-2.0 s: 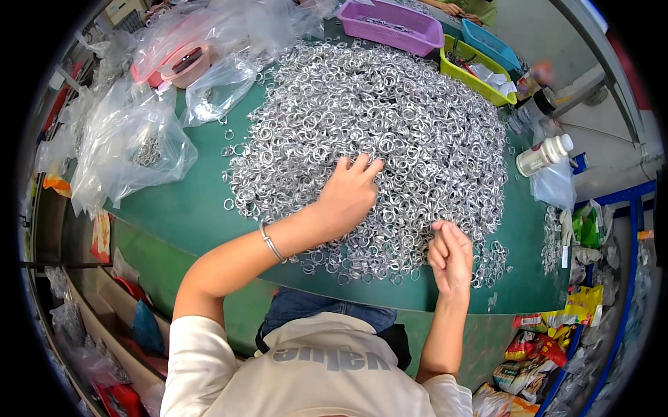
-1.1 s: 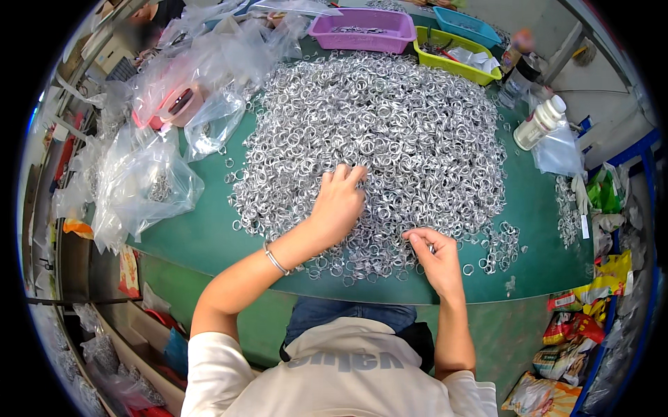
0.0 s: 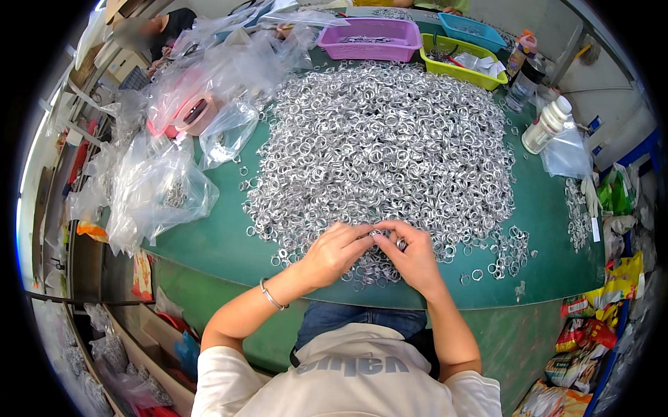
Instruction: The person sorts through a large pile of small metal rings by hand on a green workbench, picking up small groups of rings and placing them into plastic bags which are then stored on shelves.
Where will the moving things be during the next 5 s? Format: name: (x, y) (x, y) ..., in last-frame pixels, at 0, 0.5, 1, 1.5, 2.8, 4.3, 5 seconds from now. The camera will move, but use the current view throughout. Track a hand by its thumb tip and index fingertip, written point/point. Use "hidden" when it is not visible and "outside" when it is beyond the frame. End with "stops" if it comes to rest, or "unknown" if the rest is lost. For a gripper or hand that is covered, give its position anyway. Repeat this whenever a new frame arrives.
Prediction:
handful of small metal rings: (400, 244) (390, 236) (412, 239) (409, 243) hidden (374, 261) (395, 268)
left hand: (362, 250)/(371, 238) (352, 243)/(356, 231) (345, 215)/(353, 201) (326, 230)/(335, 218) (332, 259)/(332, 249) (307, 273)/(298, 255) (328, 280)/(325, 261)
right hand: (378, 238)/(378, 228) (394, 229)/(388, 228) (411, 226)/(399, 227) (389, 235)/(390, 218) (401, 276)/(404, 269) (366, 252)/(371, 252) (401, 235)/(385, 243)

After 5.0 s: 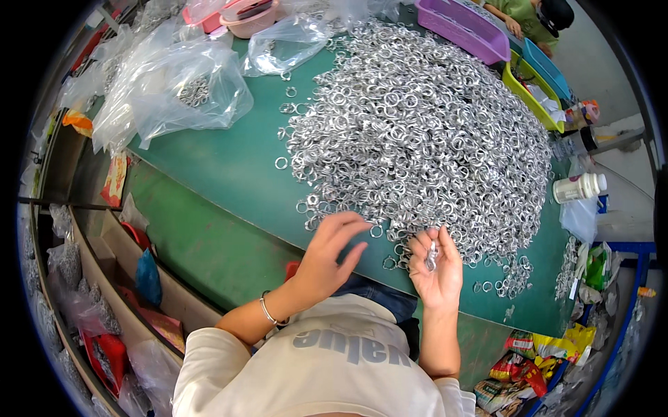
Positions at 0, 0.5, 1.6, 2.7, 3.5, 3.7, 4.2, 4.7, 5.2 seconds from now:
handful of small metal rings: (431, 256) (477, 288) (480, 263) hidden (439, 242) (428, 243) (321, 232) hidden hidden
left hand: (360, 247)/(369, 227) (402, 256)/(426, 225) (367, 235)/(391, 214) (381, 243)/(398, 230) (381, 239)/(389, 214) (387, 228)/(411, 223) (320, 197)/(339, 201) (251, 152)/(253, 143) (287, 137)/(286, 143)
right hand: (447, 226)/(432, 229) (492, 271)/(483, 265) (479, 251)/(482, 251) (425, 248)/(429, 238) (464, 225)/(443, 211) (458, 228)/(427, 217) (400, 230)/(401, 213) (368, 238)/(370, 215) (389, 224)/(390, 212)

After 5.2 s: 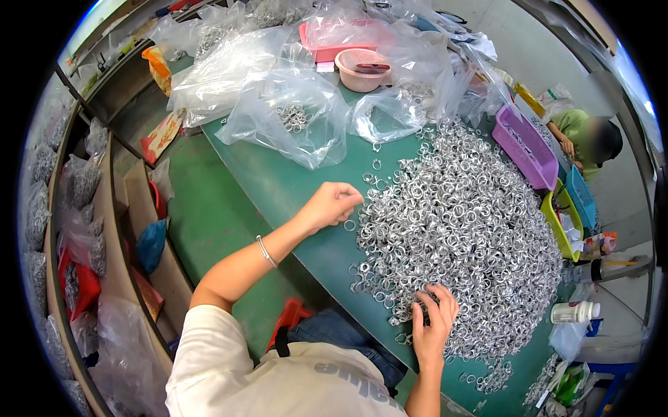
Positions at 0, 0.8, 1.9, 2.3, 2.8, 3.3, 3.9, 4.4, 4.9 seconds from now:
small clear plastic bag with a few rings: (386, 115) (386, 115) (384, 115) (384, 111) (385, 115) (388, 126) (391, 142) (387, 158) (410, 144)
handful of small metal rings: hidden hidden hidden hidden hidden hidden hidden (331, 160) (348, 139)
left hand: (360, 202)/(355, 207) (357, 216)/(355, 211) (367, 118)/(357, 123) (359, 104)/(355, 112) (353, 105)/(352, 111) (352, 117)/(350, 122) (348, 128)/(350, 133) (342, 144)/(344, 151) (361, 124)/(366, 127)
right hand: (414, 307)/(420, 297) (427, 307)/(429, 302) (435, 307)/(436, 302) (429, 308)/(433, 302) (432, 308)/(433, 302) (426, 308)/(431, 302) (427, 311)/(430, 306) (426, 311)/(428, 305) (421, 309)/(426, 303)

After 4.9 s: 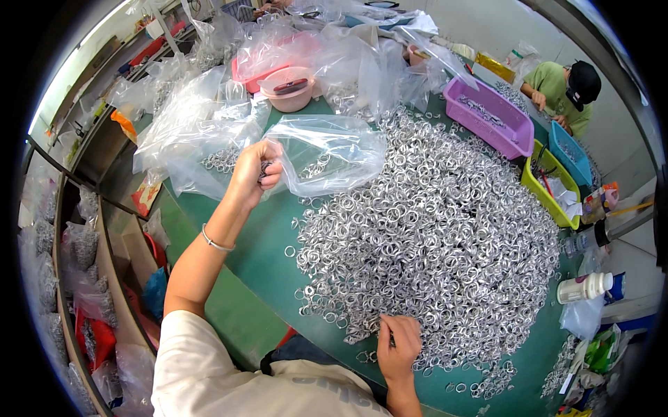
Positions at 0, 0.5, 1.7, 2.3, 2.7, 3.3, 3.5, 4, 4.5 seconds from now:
small clear plastic bag with a few rings: (327, 155) (352, 125) (398, 76) (390, 74) (374, 84) (365, 101) stops
handful of small metal rings: (264, 170) hidden hidden hidden hidden (308, 318) (304, 329) hidden hidden
left hand: (273, 152)/(278, 153) (311, 99)/(309, 116) (385, 56)/(381, 58) (378, 55)/(375, 55) (382, 42)/(384, 44) (311, 292)/(329, 292) (315, 305)/(327, 312) (332, 318)/(333, 302) (356, 303)/(356, 296)
right hand: (382, 323)/(384, 317) (385, 320)/(385, 315) (384, 325)/(385, 321) (383, 325)/(388, 319) (382, 322)/(383, 316) (399, 300)/(406, 287) (367, 306)/(374, 287) (357, 329)/(362, 313) (413, 323)/(411, 309)

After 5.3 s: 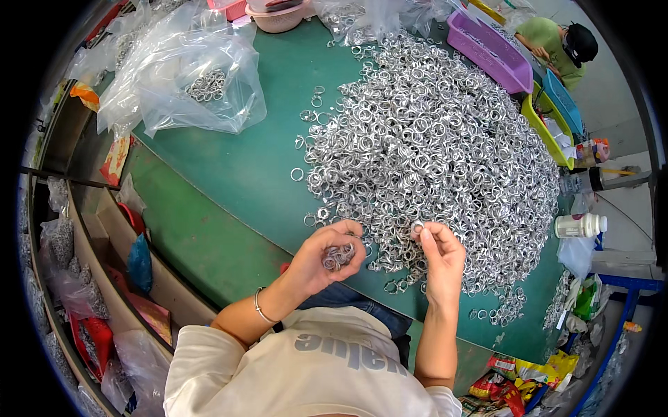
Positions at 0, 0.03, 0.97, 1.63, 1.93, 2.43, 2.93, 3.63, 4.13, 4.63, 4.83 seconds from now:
handful of small metal rings: (337, 256) (340, 259) (346, 277) (342, 276) (339, 273) (341, 273) (337, 264) (319, 250) (315, 242) (307, 242) (315, 244)
left hand: (344, 232)/(356, 243) (346, 234)/(362, 242) (365, 257)/(379, 258) (360, 252)/(373, 256) (357, 250)/(370, 254) (359, 251)/(372, 254) (360, 254)/(374, 251) (340, 242)/(346, 230) (327, 233)/(326, 216) (327, 233)/(325, 221) (342, 256)/(341, 239)
right hand: (415, 233)/(416, 231) (416, 237)/(416, 235) (403, 222)/(412, 210) (386, 225)/(388, 212) (405, 231)/(411, 226) (425, 236)/(430, 235) (422, 234)/(429, 226) (405, 238)/(408, 227) (373, 239)/(378, 223) (384, 240)/(389, 228) (370, 256)/(374, 243)

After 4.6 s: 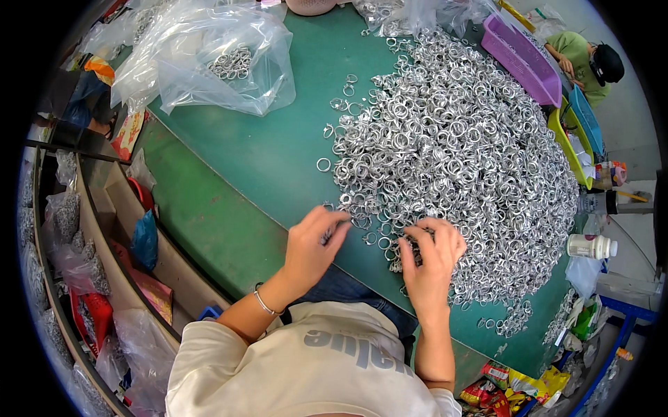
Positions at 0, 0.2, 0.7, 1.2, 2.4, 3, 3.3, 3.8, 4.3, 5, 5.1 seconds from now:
handful of small metal rings: (327, 237) (335, 239) (356, 246) hidden hidden (393, 278) (421, 313) (453, 327) (465, 328) (474, 328) (475, 333)
left hand: (348, 229)/(348, 216) (361, 254)/(362, 237) (370, 239)/(371, 224) (326, 178)/(325, 168) (399, 279)/(404, 278) (401, 274)/(412, 271) (442, 297)/(441, 304) (462, 332)/(465, 329) (479, 319)/(480, 322) (488, 324)/(486, 328) (488, 328)/(487, 331)
right hand: (406, 241)/(413, 230) (390, 256)/(396, 243) (425, 245)/(429, 241) (368, 257)/(366, 237) (434, 296)/(467, 285) (496, 300)/(501, 299) (476, 318)/(483, 317) (501, 310)/(509, 307) (512, 325)/(519, 321) (520, 316)/(524, 310) (517, 303)/(519, 298)

